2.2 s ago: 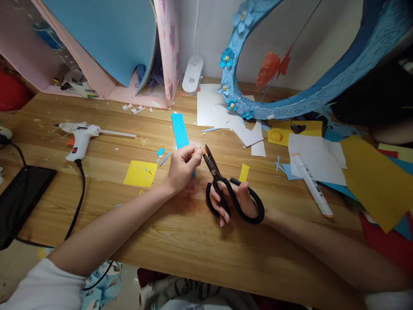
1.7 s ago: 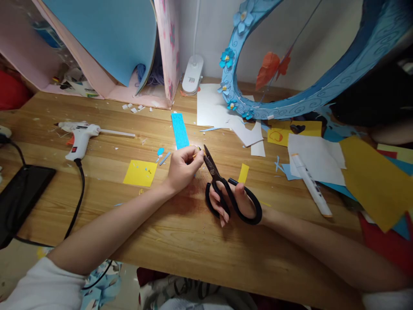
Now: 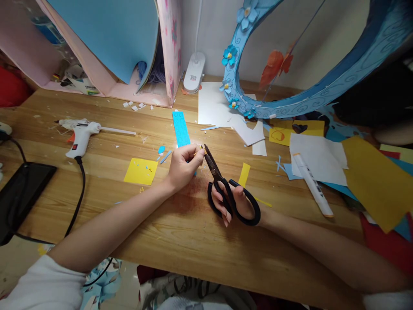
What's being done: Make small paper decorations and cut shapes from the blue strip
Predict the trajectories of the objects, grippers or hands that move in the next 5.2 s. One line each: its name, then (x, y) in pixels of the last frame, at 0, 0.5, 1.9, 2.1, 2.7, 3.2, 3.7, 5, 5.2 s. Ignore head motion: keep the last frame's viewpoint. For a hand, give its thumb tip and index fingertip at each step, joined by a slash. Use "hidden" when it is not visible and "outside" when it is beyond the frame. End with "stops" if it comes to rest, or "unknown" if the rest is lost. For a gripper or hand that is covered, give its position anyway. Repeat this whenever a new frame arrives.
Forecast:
right hand: (236, 188)/(218, 202) (233, 188)/(218, 201) (240, 190)/(219, 204) (239, 189)/(218, 203) (237, 191)/(219, 203) (234, 190)/(218, 202) (245, 186)/(218, 200) (232, 189)/(218, 201) (241, 187)/(218, 201)

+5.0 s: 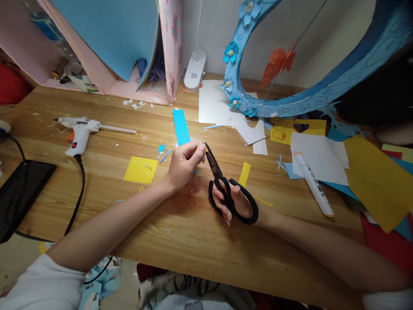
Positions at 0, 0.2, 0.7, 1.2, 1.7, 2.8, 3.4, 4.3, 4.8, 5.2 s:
right hand: (233, 188)/(218, 200) (242, 186)/(218, 200) (241, 185)/(218, 200) (236, 188)/(217, 200) (243, 184)/(218, 201) (236, 187)/(218, 200) (244, 187)/(218, 203) (240, 191)/(219, 202) (249, 188)/(220, 202) (243, 189)/(218, 203)

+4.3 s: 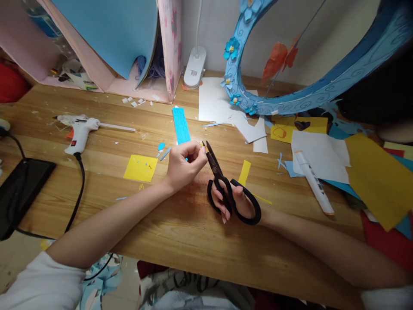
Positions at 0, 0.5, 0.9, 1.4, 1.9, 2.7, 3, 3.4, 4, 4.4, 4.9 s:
right hand: (240, 189)/(218, 200) (249, 186)/(219, 200) (243, 187)/(218, 201) (240, 188)/(218, 202) (233, 180)/(217, 199) (242, 179)/(218, 199) (240, 181)/(217, 199) (239, 186)/(218, 201) (245, 187)/(219, 201) (240, 189)/(218, 199) (241, 190)/(218, 202)

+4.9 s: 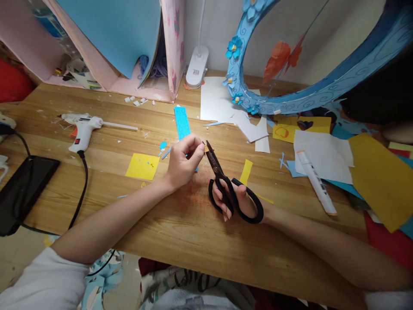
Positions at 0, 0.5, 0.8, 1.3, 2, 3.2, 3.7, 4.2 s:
right hand: (242, 189)/(219, 201) (243, 195)/(219, 203) (240, 195)/(221, 204) (235, 194)/(219, 202) (242, 194)/(220, 204) (237, 191)/(220, 201) (235, 187)/(219, 200) (239, 185)/(218, 200)

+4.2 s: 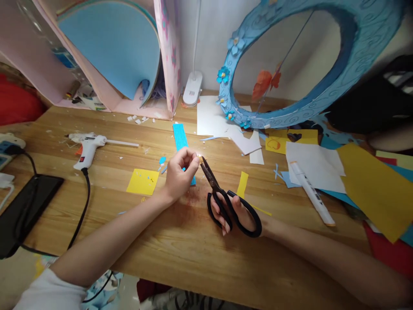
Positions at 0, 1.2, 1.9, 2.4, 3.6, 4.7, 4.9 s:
black scissors: (221, 194) (248, 166) (245, 172) (223, 195) stops
tiny yellow paper piece: (201, 159) (216, 182) (211, 159) (199, 154) (205, 166) stops
left hand: (200, 157)/(195, 164) (210, 185)/(204, 187) (210, 161)/(204, 166) (198, 154)/(194, 165) (208, 167)/(196, 179) stops
right hand: (235, 198)/(216, 214) (219, 177)/(226, 172) (246, 172)/(224, 184) (237, 190)/(210, 216) (229, 190)/(209, 211) (244, 197)/(216, 213) (242, 197)/(215, 212)

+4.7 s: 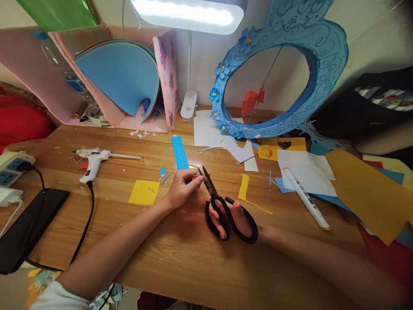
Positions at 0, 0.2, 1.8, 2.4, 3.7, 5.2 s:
black scissors: (219, 201) (219, 202) (243, 171) (229, 167) stops
tiny yellow paper piece: (203, 177) (204, 177) (197, 163) (217, 179) (217, 184) (218, 184)
left hand: (205, 176)/(194, 188) (206, 176)/(195, 188) (199, 164)/(206, 168) (216, 181)/(218, 184) (216, 184)/(220, 187) (217, 183)/(219, 188)
right hand: (239, 204)/(215, 221) (237, 204)/(214, 220) (229, 181)/(237, 185) (222, 180)/(218, 177) (222, 184)/(220, 184) (223, 185)/(219, 185)

